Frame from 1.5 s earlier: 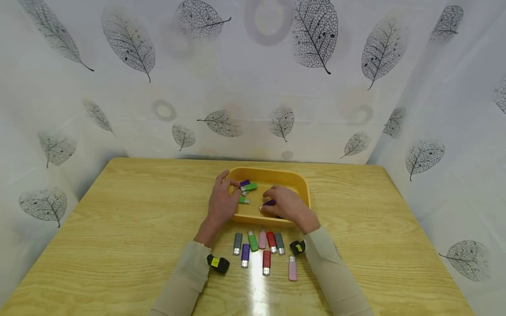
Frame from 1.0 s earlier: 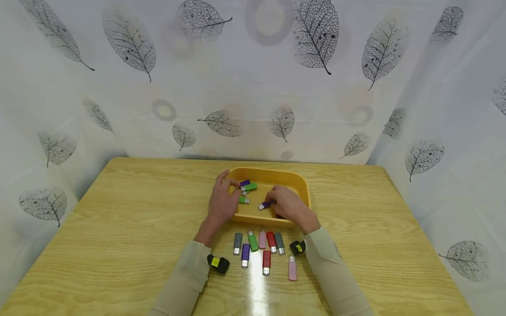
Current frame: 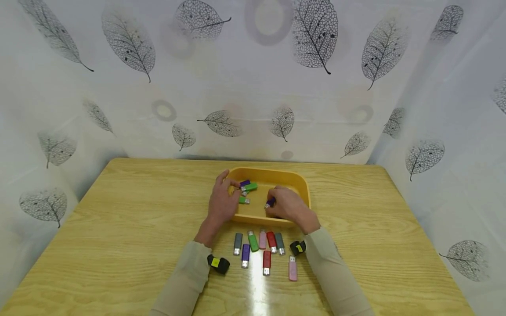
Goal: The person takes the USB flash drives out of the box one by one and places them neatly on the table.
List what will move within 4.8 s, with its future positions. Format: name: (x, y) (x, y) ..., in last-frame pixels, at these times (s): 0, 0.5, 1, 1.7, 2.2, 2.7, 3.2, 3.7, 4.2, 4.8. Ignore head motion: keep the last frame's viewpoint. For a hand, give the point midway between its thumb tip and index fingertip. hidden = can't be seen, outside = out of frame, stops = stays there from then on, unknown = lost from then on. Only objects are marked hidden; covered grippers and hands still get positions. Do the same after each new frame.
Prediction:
purple USB flash drive: (270, 203) (277, 200) (302, 233) (302, 245) (300, 243) stops
right hand: (267, 207) (274, 205) (300, 237) (303, 249) (298, 247) (296, 242) (288, 224) (287, 224) (288, 220) (272, 206)

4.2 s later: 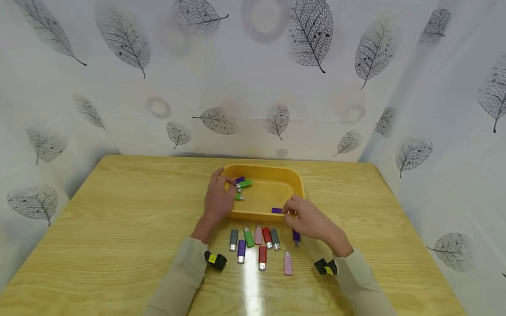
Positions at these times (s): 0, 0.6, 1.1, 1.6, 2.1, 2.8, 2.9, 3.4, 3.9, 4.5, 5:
green USB flash drive: (245, 184) (245, 184) (245, 184) (245, 185) (251, 193) (253, 194) (253, 194) (254, 195) (254, 195) (279, 175) (283, 196)
right hand: (284, 217) (268, 202) (240, 194) (240, 194) (250, 195) (250, 197) (250, 198) (250, 196) (251, 195) (274, 177) (281, 202)

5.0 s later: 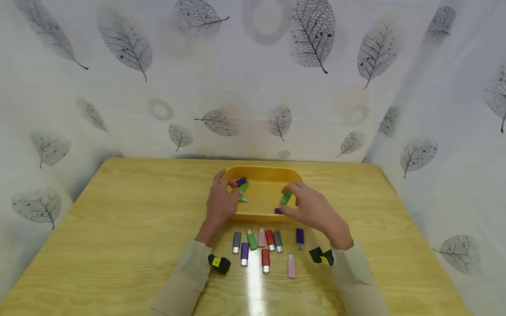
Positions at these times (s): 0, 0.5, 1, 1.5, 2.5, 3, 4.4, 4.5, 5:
green USB flash drive: (285, 198) (291, 223) (300, 251) (294, 256) hidden hidden (300, 262) stops
right hand: (283, 203) (289, 229) (300, 253) (297, 258) (293, 265) (296, 263) (282, 205) (279, 205) (277, 207)

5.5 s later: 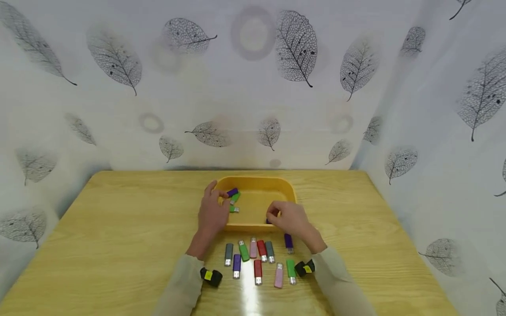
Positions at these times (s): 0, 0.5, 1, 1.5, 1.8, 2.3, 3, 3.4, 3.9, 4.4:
purple USB flash drive: (269, 221) (269, 221) (269, 221) (269, 221) (269, 221) (269, 221) (269, 221) (269, 221) (270, 213) (269, 211)
right hand: (268, 217) (268, 216) (266, 215) (261, 210) (254, 209) (257, 206) (274, 204) (269, 209) stops

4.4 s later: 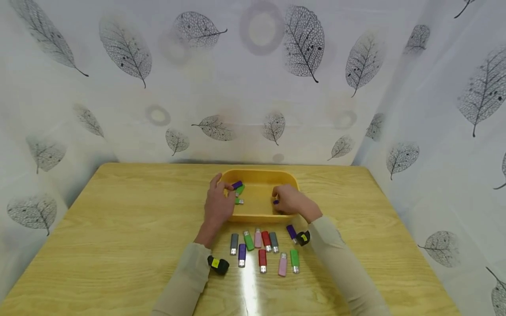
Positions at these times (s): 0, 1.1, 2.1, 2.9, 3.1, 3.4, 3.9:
purple USB flash drive: (276, 202) (272, 201) (271, 199) (300, 194) (308, 203) (304, 221) (301, 223)
right hand: (275, 203) (270, 204) (272, 205) (299, 198) (306, 208) (303, 225) (299, 226)

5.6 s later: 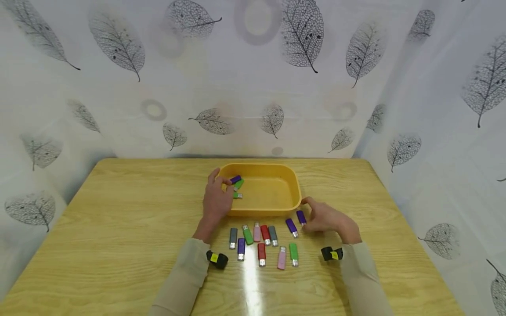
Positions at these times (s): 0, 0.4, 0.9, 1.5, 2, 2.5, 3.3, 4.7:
purple USB flash drive: (236, 180) (236, 180) (236, 180) (236, 180) (236, 180) (234, 182) (234, 183) (252, 189)
left hand: (230, 186) (229, 186) (229, 186) (230, 187) (230, 186) (224, 178) stops
right hand: (301, 217) (300, 196) (272, 200) (260, 196) (246, 191) (232, 186) (232, 185) (247, 190)

